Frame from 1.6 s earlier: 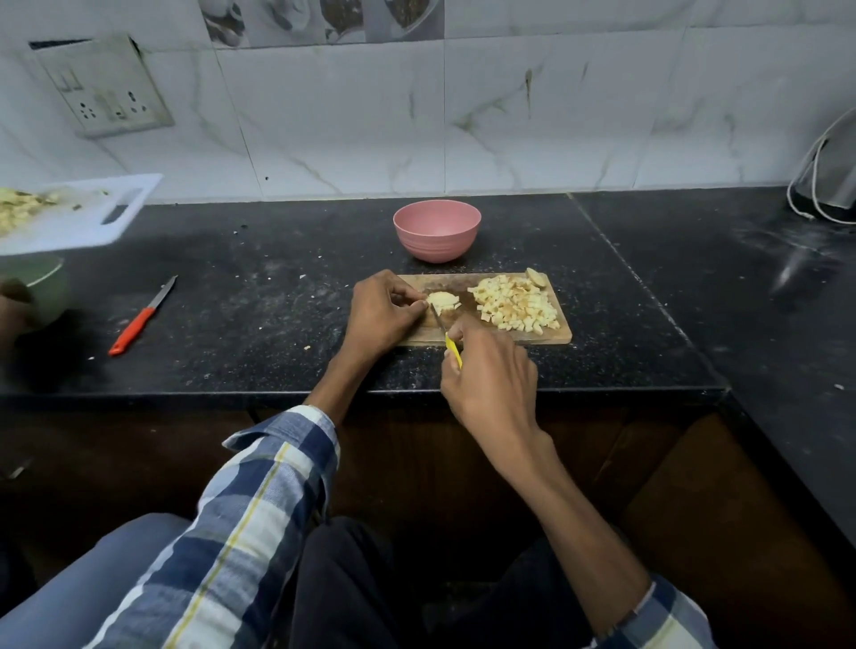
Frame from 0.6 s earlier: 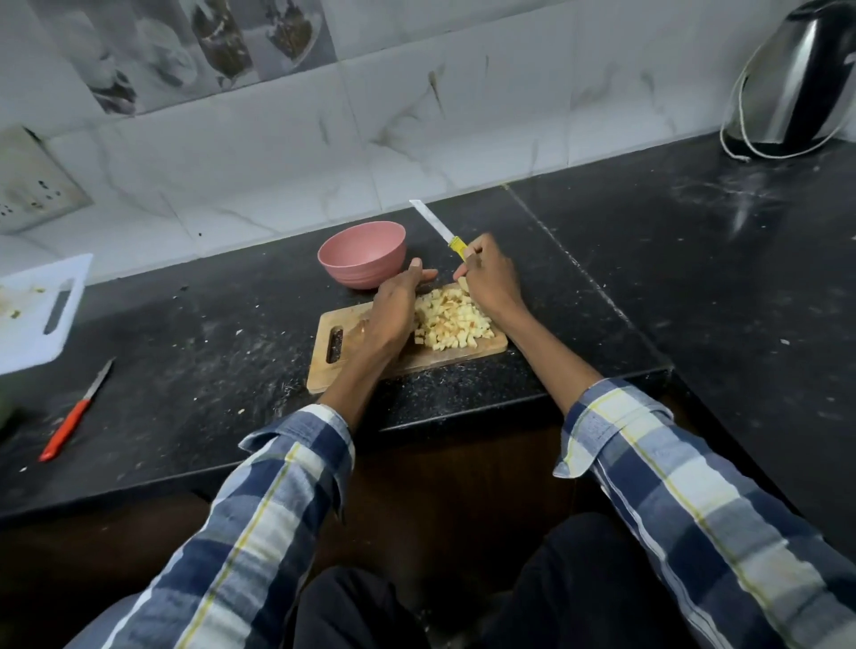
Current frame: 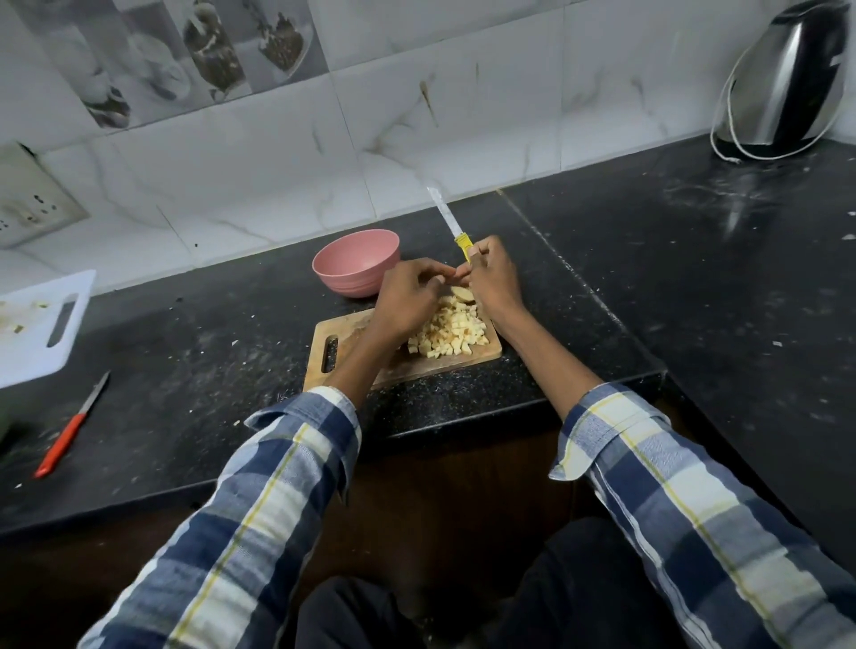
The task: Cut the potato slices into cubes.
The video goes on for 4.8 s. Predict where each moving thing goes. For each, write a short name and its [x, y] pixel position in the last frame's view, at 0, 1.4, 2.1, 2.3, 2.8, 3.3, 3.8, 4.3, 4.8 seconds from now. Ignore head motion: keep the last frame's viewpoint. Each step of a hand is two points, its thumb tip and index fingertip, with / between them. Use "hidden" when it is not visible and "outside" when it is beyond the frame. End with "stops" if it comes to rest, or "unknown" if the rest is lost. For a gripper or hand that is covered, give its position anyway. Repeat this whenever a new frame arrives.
yellow-handled knife: [461, 238] [458, 243] [448, 246] [452, 242] [441, 236] [366, 291] [367, 268] [379, 272] [360, 309]
round potato slice: [461, 293] [456, 282] [453, 280] [449, 273] [353, 317] [336, 328] [333, 279] [360, 278] [340, 333]
left hand: [437, 278]/[452, 272] [457, 287]/[453, 281] [445, 287]/[450, 282] [450, 274]/[447, 268] [347, 319]/[352, 304] [330, 323]/[334, 313] [337, 285]/[348, 267] [360, 289]/[367, 266] [331, 319]/[339, 316]
right hand: [472, 253]/[469, 259] [470, 253]/[467, 260] [461, 257]/[460, 266] [465, 255]/[463, 263] [456, 250]/[453, 255] [381, 285]/[383, 290] [380, 280]/[379, 287] [395, 284]/[393, 291] [370, 310]/[378, 300]

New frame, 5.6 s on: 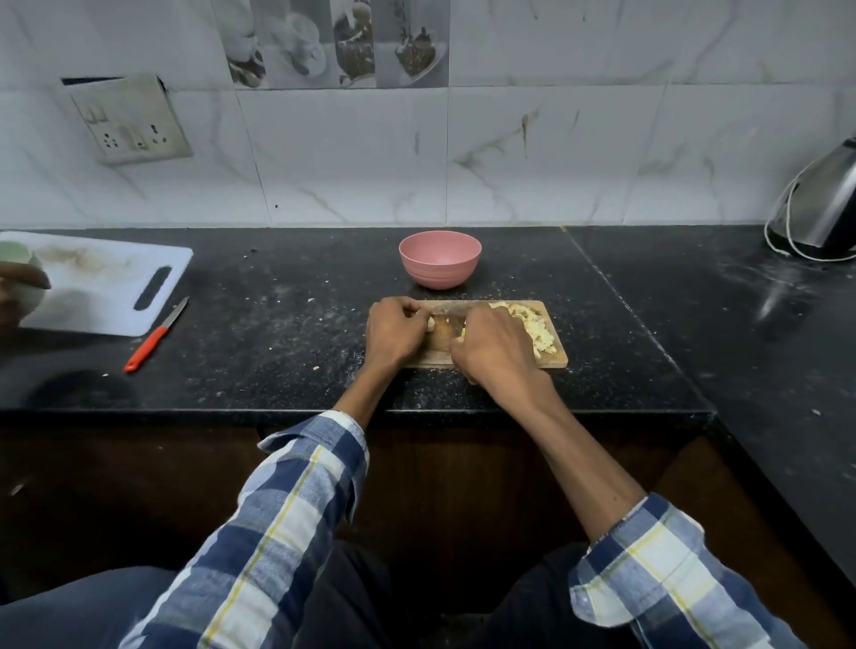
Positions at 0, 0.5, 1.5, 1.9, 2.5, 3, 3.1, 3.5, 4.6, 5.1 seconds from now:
yellow-handled knife: [460, 332] [465, 323] [456, 335] [457, 319] [446, 329] [455, 321] [448, 320] [446, 331] [444, 343] [475, 316]
left hand: [425, 316]/[432, 318] [430, 335]/[438, 318] [436, 332]/[428, 324] [432, 333]/[432, 320] [432, 333]/[427, 324] [428, 332]/[427, 320] [429, 333]/[428, 321] [428, 334]/[427, 323] [424, 333]/[426, 323] [426, 335]/[451, 322]
right hand: [466, 340]/[475, 323] [469, 318]/[476, 322] [459, 340]/[462, 325] [457, 321]/[462, 310] [449, 333]/[451, 319] [456, 321]/[461, 313] [449, 323]/[454, 314] [451, 336]/[452, 324] [451, 344]/[451, 326] [483, 315]/[483, 304]

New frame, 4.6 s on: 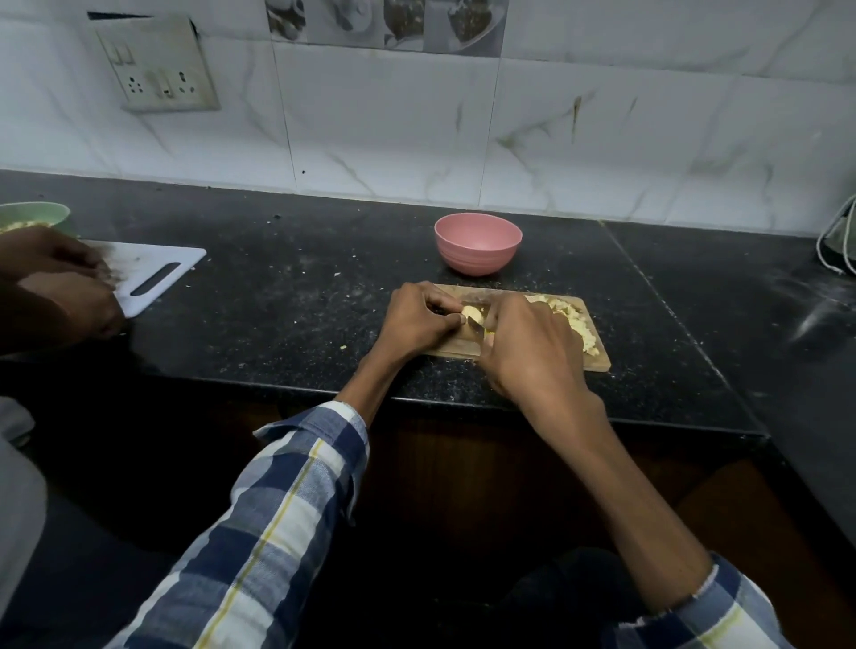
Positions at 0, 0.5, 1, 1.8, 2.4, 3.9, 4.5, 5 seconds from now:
yellow-handled knife: [487, 335] [525, 310] [525, 326] [511, 324] [510, 320] [513, 336] [490, 328] [497, 327]
left hand: [457, 321]/[460, 310] [459, 323]/[487, 312] [486, 326]/[479, 315] [484, 321]/[481, 319] [476, 326]/[477, 318] [470, 325]/[468, 320] [465, 324]/[467, 320] [462, 321]/[464, 313]
right hand: [495, 337]/[496, 318] [535, 309]/[534, 297] [536, 328]/[533, 315] [520, 330]/[517, 315] [513, 320]/[514, 311] [522, 341]/[523, 326] [499, 329]/[498, 314] [502, 327]/[504, 312]

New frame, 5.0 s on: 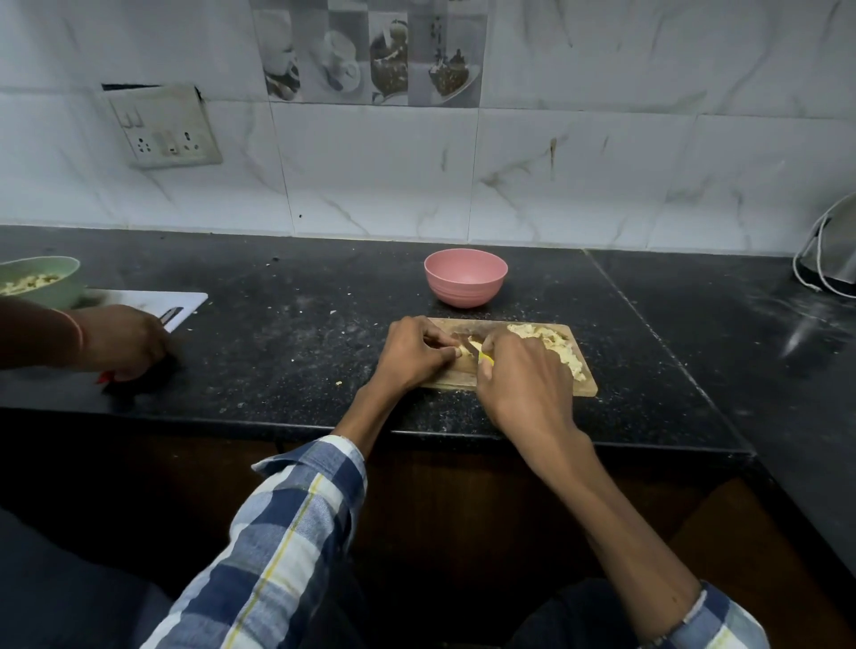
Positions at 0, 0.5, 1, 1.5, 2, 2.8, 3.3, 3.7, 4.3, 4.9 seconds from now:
yellow-handled knife: [484, 357] [485, 368] [517, 340] [585, 312] [573, 319] [573, 299] [514, 324] [500, 339] [484, 345] [499, 355]
small potato slice with skin: hidden hidden hidden hidden hidden [477, 328] [461, 348] stops
bunch of potato cubes: [554, 347] [554, 347] [554, 347] [619, 335] [626, 337] [516, 344] stops
left hand: [453, 352]/[454, 344] [454, 351]/[456, 350] [460, 330]/[460, 329] [513, 300]/[516, 316] [518, 299]/[534, 312] [474, 316]/[482, 318] [449, 340]/[457, 329] [461, 352]/[463, 337] [455, 354]/[461, 348] [456, 352]/[458, 347]
right hand: [488, 358]/[490, 343] [493, 369]/[493, 352] [529, 340]/[529, 338] [571, 316]/[569, 330] [564, 328]/[564, 336] [581, 294]/[557, 309] [518, 330]/[513, 326] [506, 343]/[502, 325] [477, 347]/[486, 338] [505, 359]/[504, 348]

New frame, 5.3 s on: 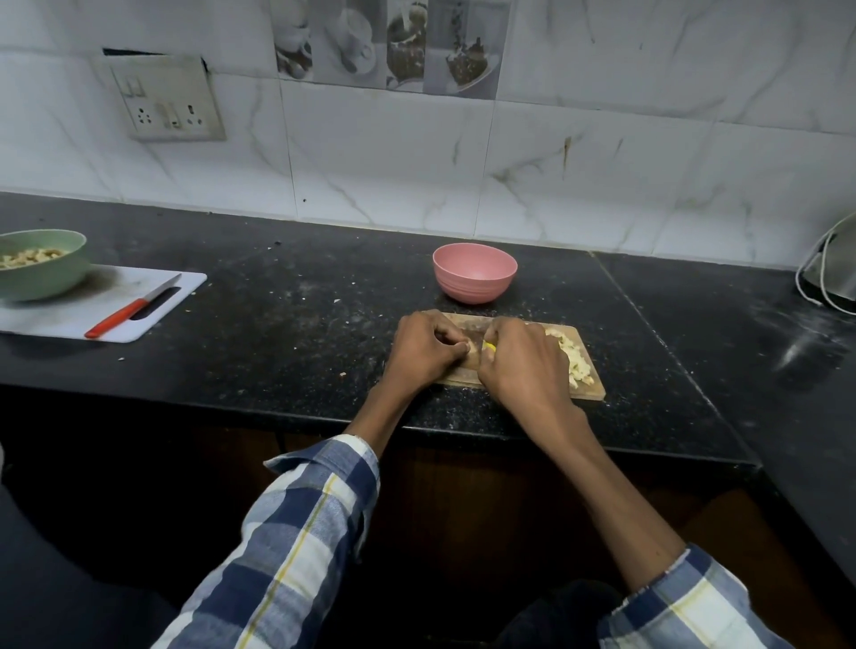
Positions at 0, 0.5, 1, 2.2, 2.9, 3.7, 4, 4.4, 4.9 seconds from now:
yellow-handled knife: [487, 347] [507, 363] [526, 338] [521, 364] [498, 378] [618, 341] [614, 351] [620, 361] [620, 361]
bunch of potato cubes: [571, 357] [571, 357] [571, 357] [571, 357] [571, 357] [571, 357] [571, 357] [556, 345] [544, 341]
left hand: [459, 351]/[463, 348] [462, 347]/[468, 343] [469, 351]/[480, 341] [470, 346]/[472, 339] [461, 346]/[466, 347] [472, 338]/[474, 338] [471, 319]/[494, 320] [503, 290]/[514, 307] [520, 283]/[518, 299]
right hand: [487, 351]/[490, 340] [512, 366]/[509, 355] [533, 342]/[533, 328] [527, 365]/[528, 349] [506, 380]/[508, 357] [625, 348]/[624, 343] [629, 359]/[632, 356] [525, 369]/[551, 310] [514, 364]/[519, 313]

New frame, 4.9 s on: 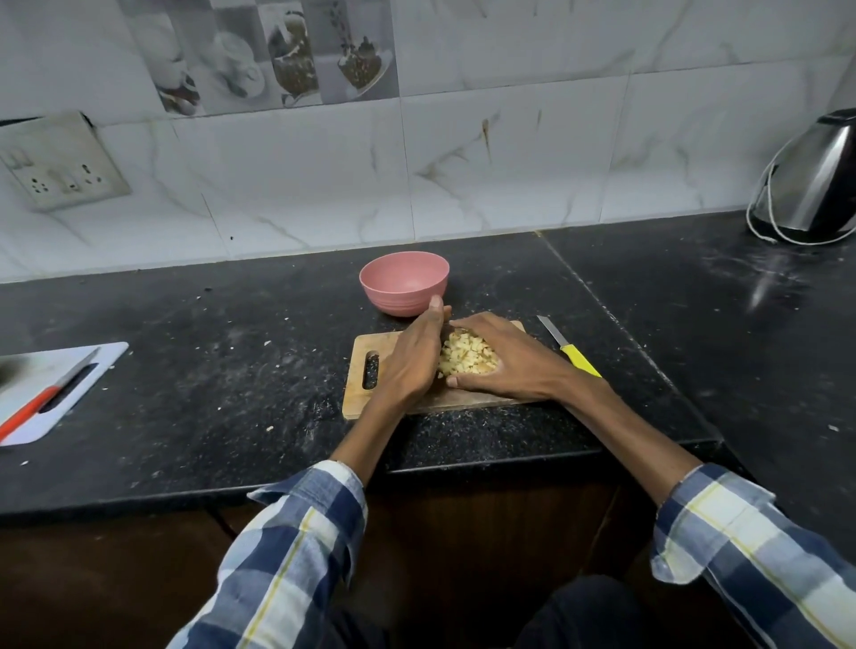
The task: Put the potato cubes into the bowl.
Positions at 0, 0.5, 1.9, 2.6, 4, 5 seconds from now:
pink bowl: [404, 282] [404, 282] [404, 283] [425, 281] [432, 281] [433, 281]
bunch of potato cubes: [467, 355] [446, 358] [441, 292] [452, 280] [421, 298] [424, 298]
left hand: [437, 294]/[451, 306] [423, 294]/[450, 315] [393, 305]/[384, 281] [418, 313]/[411, 305] stops
right hand: [452, 379]/[452, 321] [420, 380]/[419, 316] [427, 273]/[427, 298] [441, 251]/[440, 271] [414, 275]/[414, 269] [419, 263]/[419, 277]

